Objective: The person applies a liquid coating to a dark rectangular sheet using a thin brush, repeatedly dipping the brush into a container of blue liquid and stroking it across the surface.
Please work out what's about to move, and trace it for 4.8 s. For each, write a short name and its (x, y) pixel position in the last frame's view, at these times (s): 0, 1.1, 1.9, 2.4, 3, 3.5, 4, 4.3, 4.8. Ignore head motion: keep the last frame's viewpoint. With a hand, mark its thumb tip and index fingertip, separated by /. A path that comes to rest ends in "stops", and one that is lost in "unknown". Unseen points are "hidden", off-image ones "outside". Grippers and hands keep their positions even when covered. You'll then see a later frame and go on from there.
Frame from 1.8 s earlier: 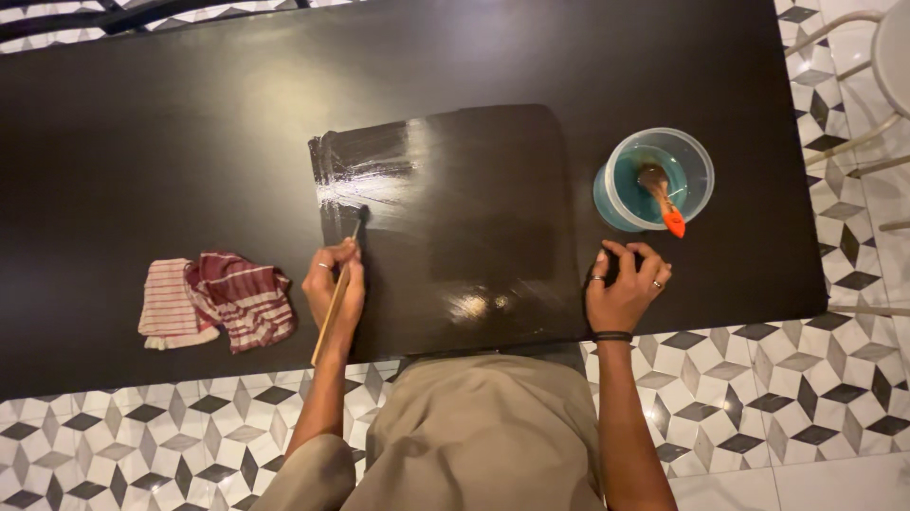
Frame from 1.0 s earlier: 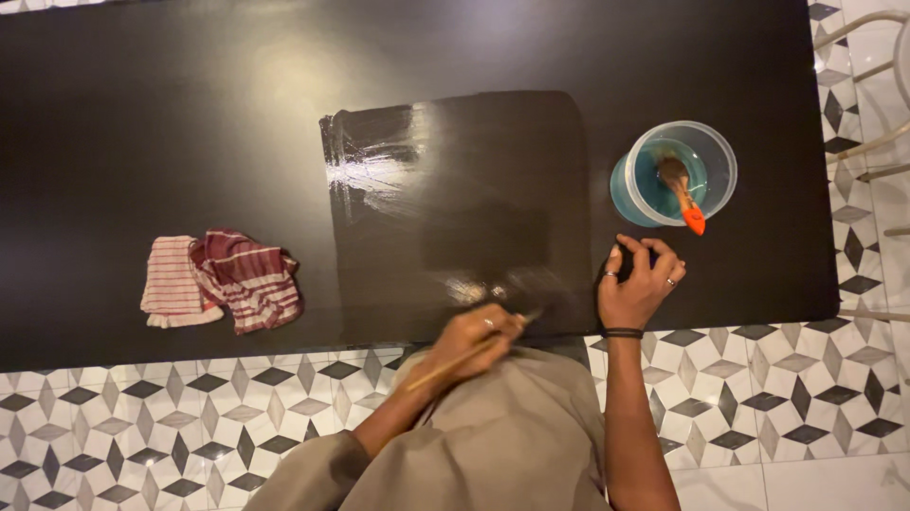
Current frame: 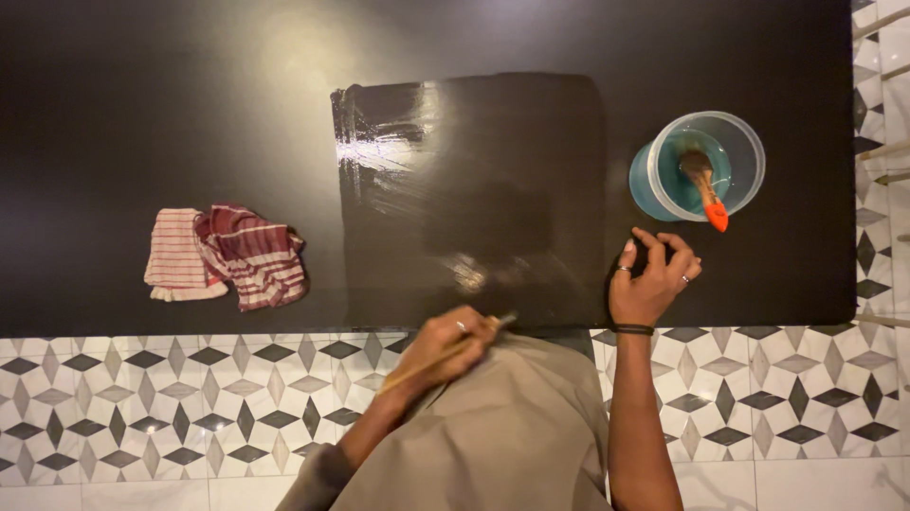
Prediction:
thin wooden-handled paintbrush: (448, 353) (326, 336) (358, 385) (326, 408) (457, 383) (455, 351) (533, 323) (530, 211) (548, 137)
left hand: (478, 339)/(481, 336) (353, 304)/(352, 303) (380, 348)/(382, 341) (344, 367)/(341, 359) (486, 360)/(490, 359) (486, 323)/(489, 319) (573, 310)/(571, 310) (563, 192)/(561, 195) (571, 120)/(566, 117)

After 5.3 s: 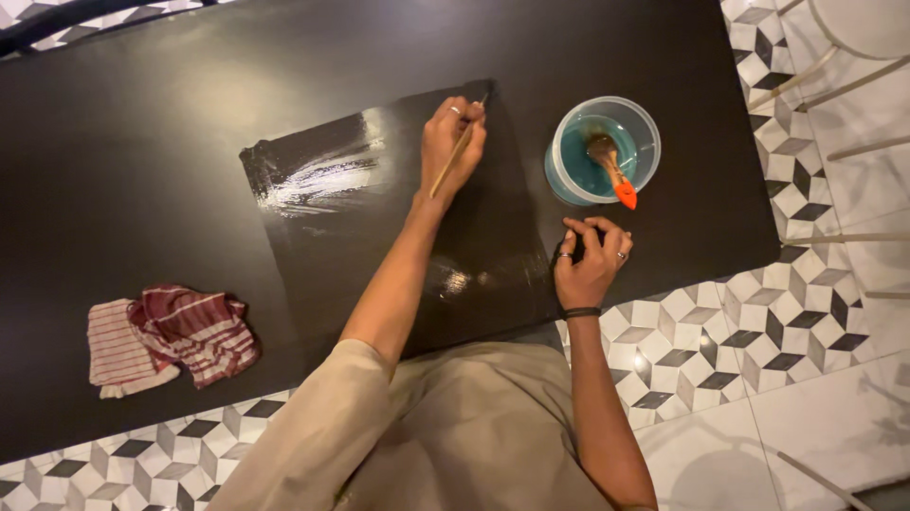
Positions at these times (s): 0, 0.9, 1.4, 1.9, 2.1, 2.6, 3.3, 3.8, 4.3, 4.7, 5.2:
thin wooden-handled paintbrush: (462, 142) (457, 138) (329, 182) (233, 216) (266, 204) (444, 167) (283, 223) (362, 220) (463, 250) (468, 306) (445, 244)
left hand: (477, 118)/(473, 115) (471, 119)/(468, 118) (341, 158)/(335, 155) (236, 186)/(234, 190) (271, 178)/(268, 177) (451, 139)/(446, 134) (292, 189)/(289, 186) (363, 189)/(360, 185) (486, 231)/(482, 224) (499, 283)/(493, 284) (477, 223)/(467, 230)
right hand: (570, 235)/(567, 223) (572, 237)/(569, 225) (572, 238)/(570, 226) (568, 238)/(567, 225) (570, 239)/(567, 226) (566, 239)/(565, 228) (564, 241)/(564, 227) (563, 240)/(564, 225) (565, 238)/(567, 225) (572, 238)/(571, 223) (584, 255)/(562, 225)

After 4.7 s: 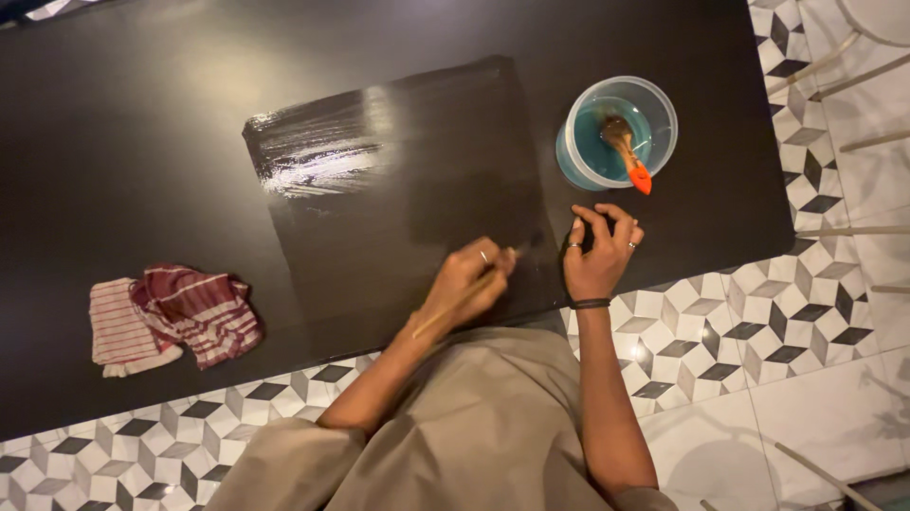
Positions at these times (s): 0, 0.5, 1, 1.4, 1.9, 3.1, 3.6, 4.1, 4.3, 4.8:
thin wooden-handled paintbrush: (472, 291) (450, 227) (489, 334) (459, 221) (475, 297) (412, 296) (372, 278) (328, 272) (270, 262) (393, 342)
left hand: (503, 268)/(498, 269) (483, 206)/(472, 213) (521, 318)/(516, 317) (499, 201)/(490, 206) (514, 273)/(503, 278) (450, 272)/(450, 270) (393, 249)/(394, 248) (351, 243)/(352, 244) (287, 228)/(287, 230) (422, 309)/(419, 312)
right hand: (577, 223)/(577, 208) (589, 241)/(568, 211) stops

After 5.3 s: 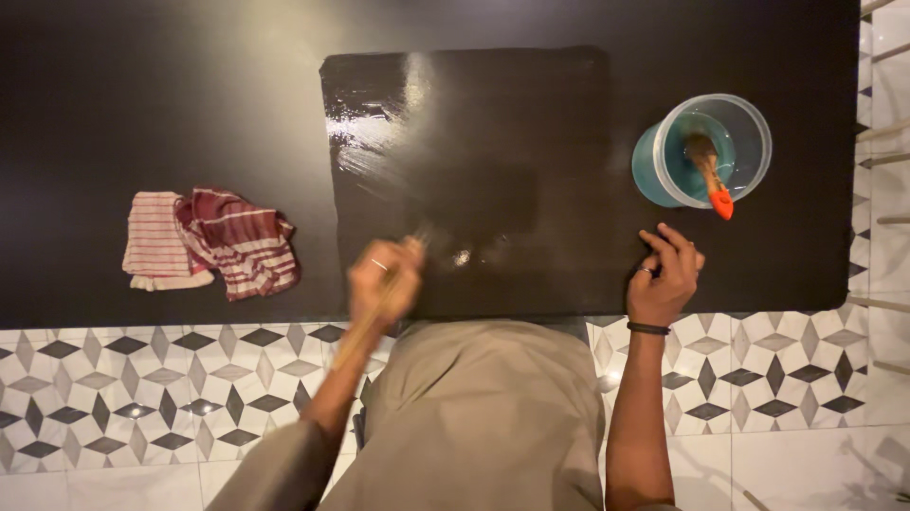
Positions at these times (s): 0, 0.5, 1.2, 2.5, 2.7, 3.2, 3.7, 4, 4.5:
thin wooden-handled paintbrush: (380, 301) (325, 290) (333, 354) (321, 297) (362, 294) (362, 267) (458, 311) (418, 320) (404, 344)
left hand: (409, 263)/(407, 267) (351, 256)/(348, 259) (351, 305)/(350, 312) (352, 259)/(349, 262) (384, 262)/(383, 263) (377, 224)/(377, 227) (492, 297)/(498, 292) (432, 282)/(432, 280) (422, 310)/(419, 310)

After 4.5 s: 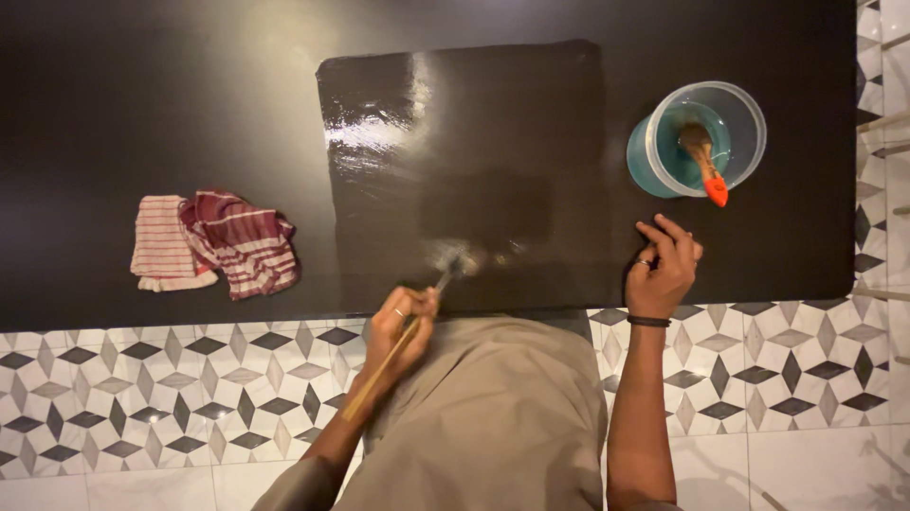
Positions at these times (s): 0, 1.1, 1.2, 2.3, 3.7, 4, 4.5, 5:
thin wooden-handled paintbrush: (402, 339) (356, 381) (377, 373) (392, 147) (515, 285) (442, 186) (501, 192) (501, 129)
left hand: (420, 306)/(417, 306) (377, 332)/(375, 334) (398, 337)/(399, 334) (399, 114)/(400, 109) (555, 277)/(552, 277) (479, 164)/(479, 163) (527, 168)/(530, 164) (531, 112)/(531, 110)

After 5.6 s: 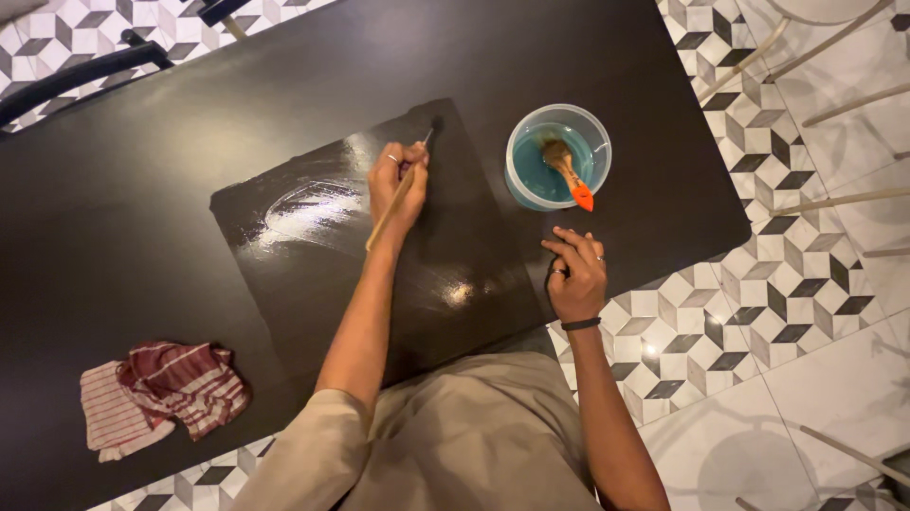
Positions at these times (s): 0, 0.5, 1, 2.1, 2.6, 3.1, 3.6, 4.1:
thin wooden-handled paintbrush: (404, 185) (377, 245) (278, 281) (254, 306) (444, 343) (297, 331) (289, 348) (339, 334)
left hand: (422, 157)/(419, 161) (412, 216)/(410, 220) (272, 250)/(268, 246) (257, 269)/(255, 267) (457, 318)/(456, 312) (307, 302)/(300, 299) (293, 313)/(284, 311) (364, 296)/(355, 290)

